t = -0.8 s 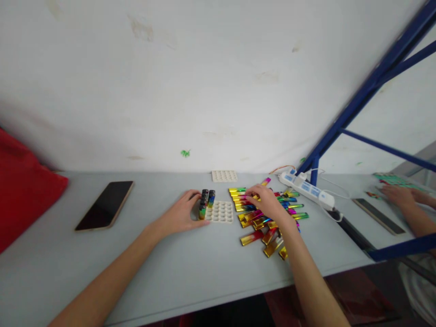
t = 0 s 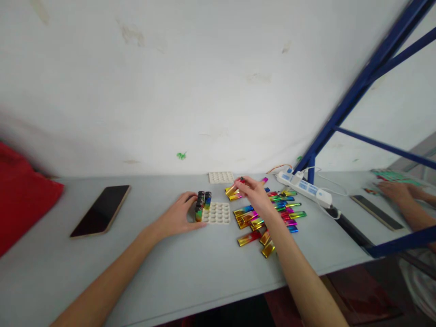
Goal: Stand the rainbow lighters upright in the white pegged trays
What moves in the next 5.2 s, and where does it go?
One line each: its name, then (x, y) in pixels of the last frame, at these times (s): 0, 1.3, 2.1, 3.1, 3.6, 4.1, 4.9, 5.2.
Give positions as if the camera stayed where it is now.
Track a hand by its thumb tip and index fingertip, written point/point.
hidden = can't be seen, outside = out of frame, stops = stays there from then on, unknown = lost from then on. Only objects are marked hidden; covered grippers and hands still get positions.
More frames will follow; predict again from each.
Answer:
red and gold lighter: (236, 186) (214, 201) (207, 205) stops
silver and gold lighter: (285, 248) (285, 248) (285, 248) (285, 246) (248, 188) (228, 189) (224, 193) (224, 195)
right hand: (233, 180)/(234, 185) (208, 202)/(215, 210) (219, 204)/(222, 208) (276, 245)/(286, 231) (262, 168)/(242, 190) (221, 186)/(226, 191) (216, 188)/(214, 195) (215, 185)/(219, 199)

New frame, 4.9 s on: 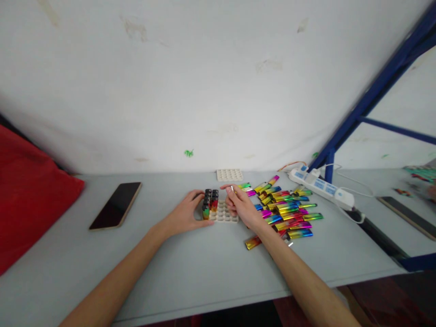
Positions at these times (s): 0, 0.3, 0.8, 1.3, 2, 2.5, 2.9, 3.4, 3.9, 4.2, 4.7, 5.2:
silver and gold lighter: (232, 192) (231, 194) (234, 196) (235, 196) (217, 205) (215, 204) stops
green and gold lighter: (243, 186) (243, 186) (243, 186) (243, 186) (243, 186) (243, 186) (242, 186) (240, 191) (243, 193) (243, 195) (246, 183) (235, 200)
right hand: (223, 186)/(222, 193) (222, 183)/(227, 197) (221, 193)/(234, 204) (223, 192)/(234, 202) (211, 205)/(220, 211) (211, 211)/(217, 214) (243, 193)/(239, 187) (245, 195)/(240, 192) (246, 195)/(242, 192) (247, 195)/(244, 194) (247, 179)/(245, 188) (232, 184)/(231, 195)

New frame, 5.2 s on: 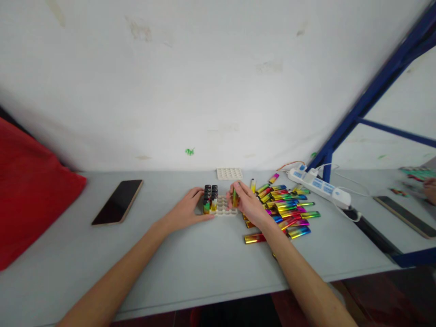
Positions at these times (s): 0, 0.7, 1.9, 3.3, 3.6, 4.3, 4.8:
green and gold lighter: (234, 197) (236, 194) (217, 207) (212, 209) stops
silver and gold lighter: (253, 185) (253, 185) (253, 185) (246, 181) (245, 183) (240, 190) (226, 196)
right hand: (232, 182)/(231, 193) (224, 188)/(231, 200) (209, 213)/(213, 210) (241, 182)/(240, 179) unknown

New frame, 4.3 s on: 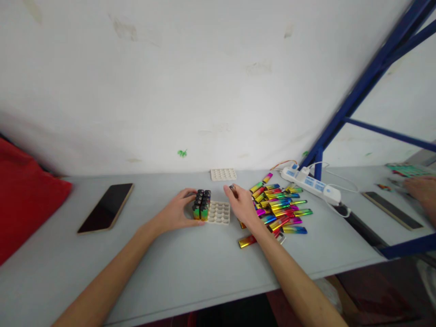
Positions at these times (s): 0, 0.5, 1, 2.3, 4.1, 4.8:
silver and gold lighter: (234, 191) (219, 198) (215, 199) stops
green and gold lighter: (257, 187) (257, 187) (257, 187) (244, 184) (230, 193) (217, 201)
right hand: (223, 187)/(231, 199) (212, 193)/(222, 204) (216, 198)/(218, 198) (244, 187)/(240, 174) (227, 178)/(222, 193) (209, 200)/(219, 205)

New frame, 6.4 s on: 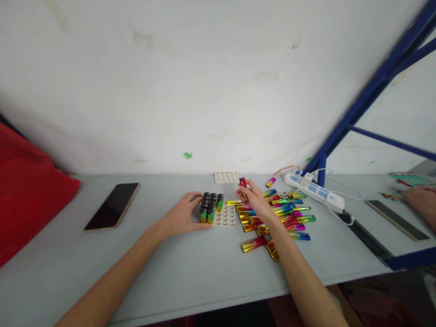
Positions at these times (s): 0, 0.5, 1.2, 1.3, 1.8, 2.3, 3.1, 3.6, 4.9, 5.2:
red and gold lighter: (243, 187) (238, 190) (230, 194) (230, 197) (223, 207) (221, 208) stops
blue and gold lighter: hidden hidden hidden hidden hidden hidden hidden (282, 203) (237, 203) (241, 199)

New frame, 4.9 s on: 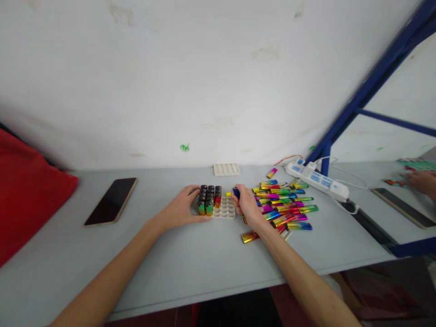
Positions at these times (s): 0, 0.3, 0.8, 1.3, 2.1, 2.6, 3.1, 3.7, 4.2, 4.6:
blue and gold lighter: (236, 195) (240, 191) (236, 192) (218, 203) stops
magenta and gold lighter: (272, 173) (272, 173) (272, 173) (272, 173) (272, 173) (273, 171) (248, 175) (237, 193) (229, 199) (218, 204)
right hand: (231, 178)/(236, 199) (234, 171)/(238, 196) (231, 175)/(229, 191) (214, 201)/(223, 206) (229, 185)/(241, 199) (268, 168)/(270, 165) (235, 169)/(240, 181) (224, 187)/(233, 200) (219, 193)/(231, 204) (216, 209)/(218, 209)

